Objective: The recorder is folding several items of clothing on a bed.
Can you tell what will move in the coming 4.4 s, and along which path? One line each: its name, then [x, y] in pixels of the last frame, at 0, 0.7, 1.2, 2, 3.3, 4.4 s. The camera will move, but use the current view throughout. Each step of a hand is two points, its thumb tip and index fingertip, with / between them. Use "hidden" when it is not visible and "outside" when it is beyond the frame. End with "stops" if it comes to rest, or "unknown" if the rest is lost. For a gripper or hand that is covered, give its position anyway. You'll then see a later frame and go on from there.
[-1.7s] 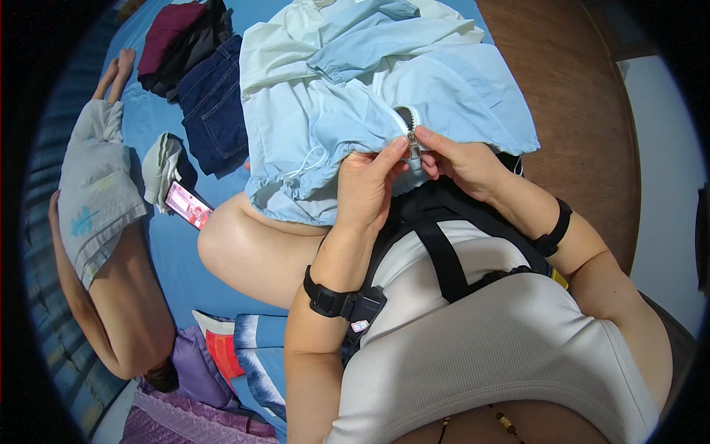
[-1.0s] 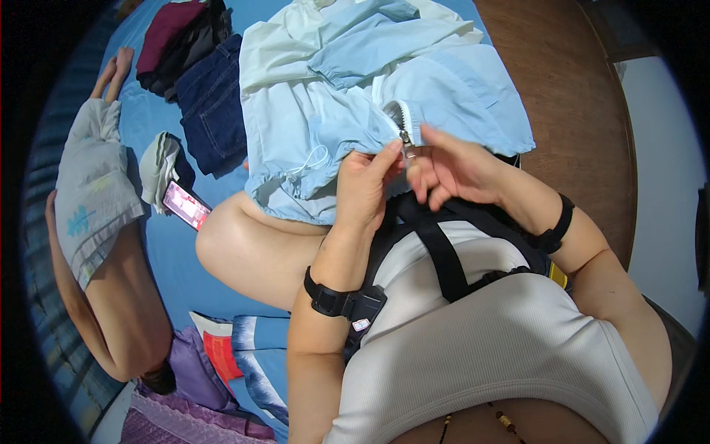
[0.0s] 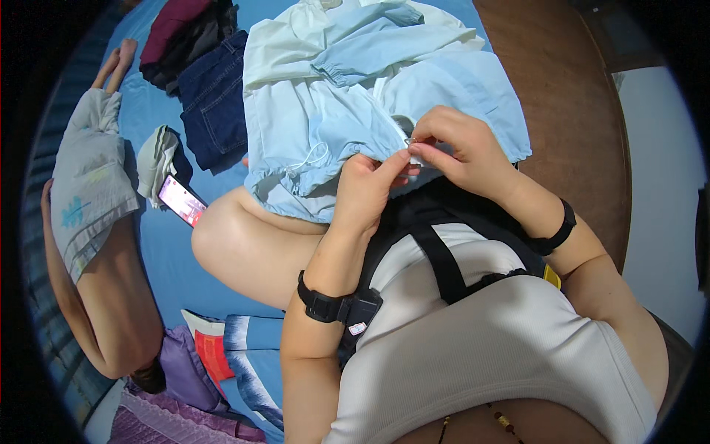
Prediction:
left hand: [404, 150]/[412, 158] [380, 173]/[380, 170] [359, 175]/[365, 178] [348, 182]/[362, 197] [351, 184]/[369, 199] [374, 190]/[383, 198]
right hand: [419, 151]/[423, 141] [399, 171]/[403, 164] [372, 166]/[382, 159] [376, 170]/[379, 165] [391, 190]/[389, 168] [398, 191]/[403, 179]

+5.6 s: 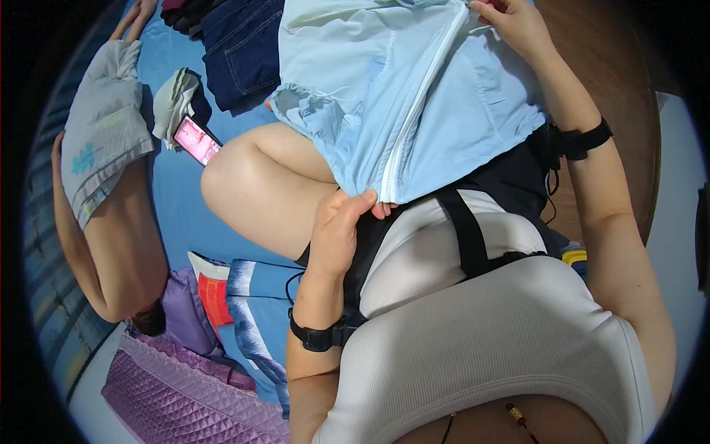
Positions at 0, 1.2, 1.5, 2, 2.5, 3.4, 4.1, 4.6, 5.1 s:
white and light blue hooded zip jacket: [405, 78] [413, 54] [417, 51] [419, 56] [416, 45] [416, 60] [413, 52] stops
left hand: [368, 191]/[380, 216] [429, 99]/[424, 92] [429, 91]/[415, 89] [444, 117]/[436, 110] [452, 107]/[442, 96] [454, 116]/[441, 110] [459, 114]/[438, 117] [461, 109]/[437, 115] [458, 124]/[437, 125]
right hand: [478, 7]/[482, 9] [462, 11]/[451, 3] outside [451, 3]/outside outside [461, 97]/[463, 92] [452, 94]/[447, 86] outside outside

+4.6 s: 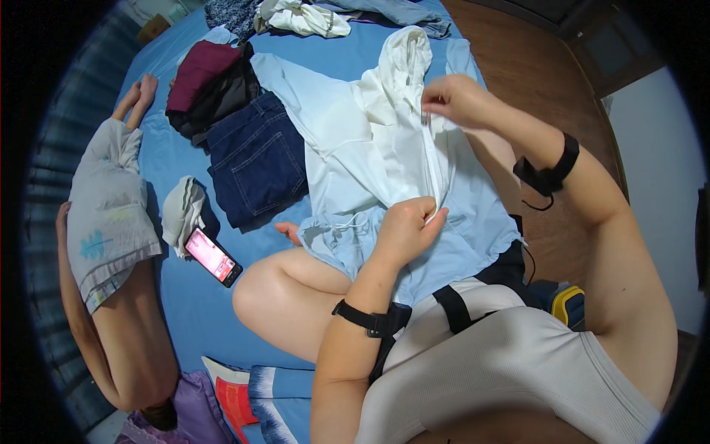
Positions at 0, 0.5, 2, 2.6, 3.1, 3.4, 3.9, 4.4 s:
white and light blue hooded zip jacket: [399, 172] [397, 167] [359, 130] [357, 120] [361, 137] [366, 124] [375, 95] [376, 90]
left hand: [443, 213]/[425, 222] [442, 226]/[426, 230] [190, 72]/[188, 77] [219, 130]/[198, 133] [230, 110]/[230, 120] [237, 80]/[252, 92] [202, 98]/[213, 90] [162, 114]/[164, 104]
right hand: [427, 109]/[426, 105] [430, 73]/[430, 73] unknown

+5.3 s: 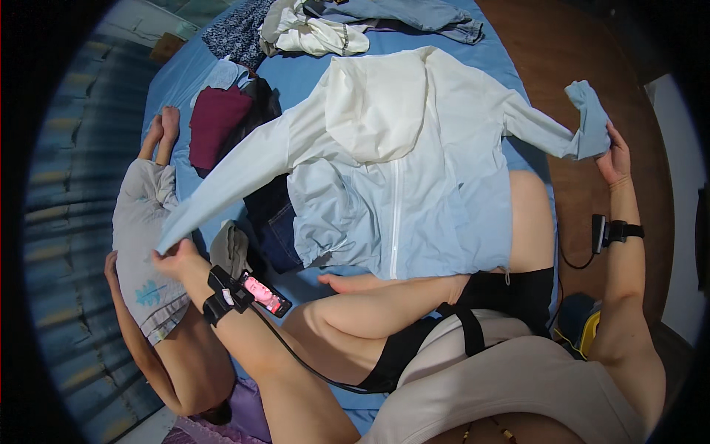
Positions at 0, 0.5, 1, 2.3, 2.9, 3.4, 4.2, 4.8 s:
white and light blue hooded zip jacket: [397, 164] [407, 160] [404, 160] [393, 233] [388, 157] [385, 154] [374, 154] [395, 139]
left hand: [150, 246]/[152, 232] [417, 158]/[416, 132] [371, 170]/[353, 137] [255, 302]/[249, 275] [251, 145]/[256, 143] [283, 193]/[277, 195] [273, 176]/[285, 165] [418, 162]/[406, 129]
right hand: [606, 126]/[594, 116] [615, 130]/[603, 116] [592, 34]/[570, 12] [548, 272]/[517, 270] [517, 112]/[503, 100] [430, 140]/[419, 122] [374, 140]/[385, 124] [415, 105]/[394, 125]

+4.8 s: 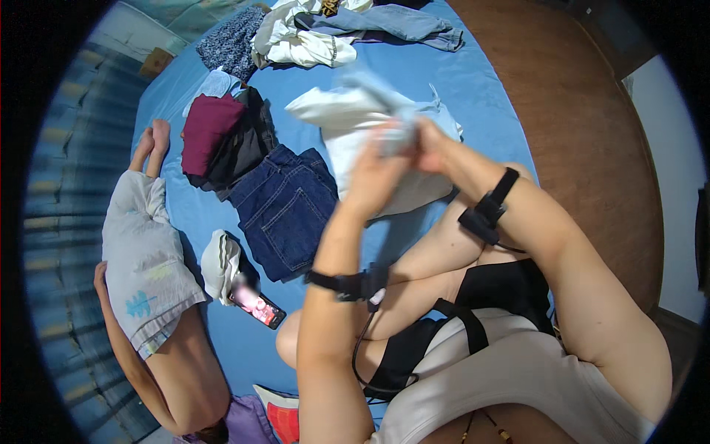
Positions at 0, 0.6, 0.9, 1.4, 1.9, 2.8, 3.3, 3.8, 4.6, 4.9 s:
white and light blue hooded zip jacket: [383, 139] [400, 137] [382, 141] [402, 140] [395, 138] [384, 168] [396, 172] [413, 165] [247, 184] [266, 186]
left hand: [407, 157]/[393, 127] [397, 177]/[384, 155] [409, 198]/[404, 170] [402, 184]/[389, 166] [370, 185]/[377, 183] [331, 175]/[355, 162] [383, 201]/[357, 200] [394, 172]/[403, 162] [235, 224]/[223, 229] [237, 223]/[210, 219]
right hand: [401, 106]/[381, 128] [457, 136]/[456, 109] [369, 148]/[331, 126] [447, 111]/[448, 90] [435, 191]/[394, 166] [382, 145]/[377, 144] [412, 154]/[394, 131] [448, 132]/[440, 115] [295, 144]/[293, 142] [305, 187]/[303, 187]

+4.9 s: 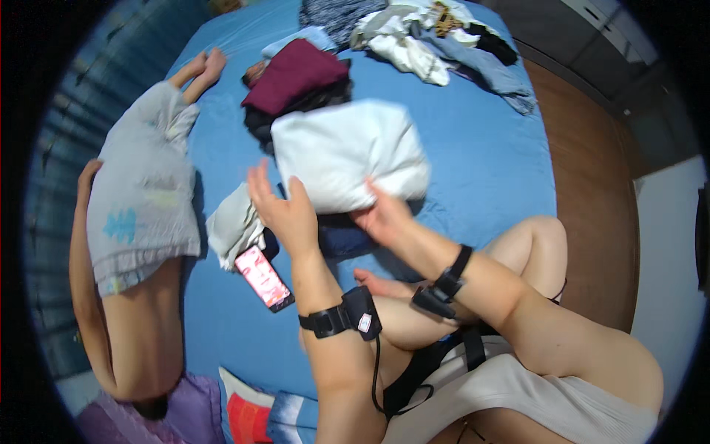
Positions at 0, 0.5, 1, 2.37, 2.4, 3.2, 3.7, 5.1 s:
white and light blue hooded zip jacket: [349, 155] [356, 170] [358, 177] [346, 191] stops
light blue jeans: [484, 67] [484, 67] [484, 67] [531, 29] [520, 32] [405, 154] [401, 144] [460, 205]
white ribbed garment: hidden hidden hidden [483, 17] [473, 19] [461, 211] [441, 224] [497, 85]
purple garment: hidden [467, 72] [467, 72] [449, 88] [439, 93] [423, 119] [415, 132] [415, 132]
cream white garment: [407, 55] [407, 55] [407, 55] [396, 52] [384, 57] [397, 101] stops
left hand: [294, 180]/[262, 163] [324, 160]/[307, 136] [367, 191]/[345, 168] [371, 183]/[360, 168] [373, 184]/[364, 168] [387, 187]/[389, 173] [367, 165]/[373, 163] [495, 315]/[511, 283]
right hand: [369, 176]/[360, 175] [356, 183]/[351, 152] [385, 191]/[367, 174] [573, 22]/[565, 20] [574, 21]/[567, 20] [479, 239]/[473, 208] [468, 235]/[455, 209] [436, 226]/[445, 199]

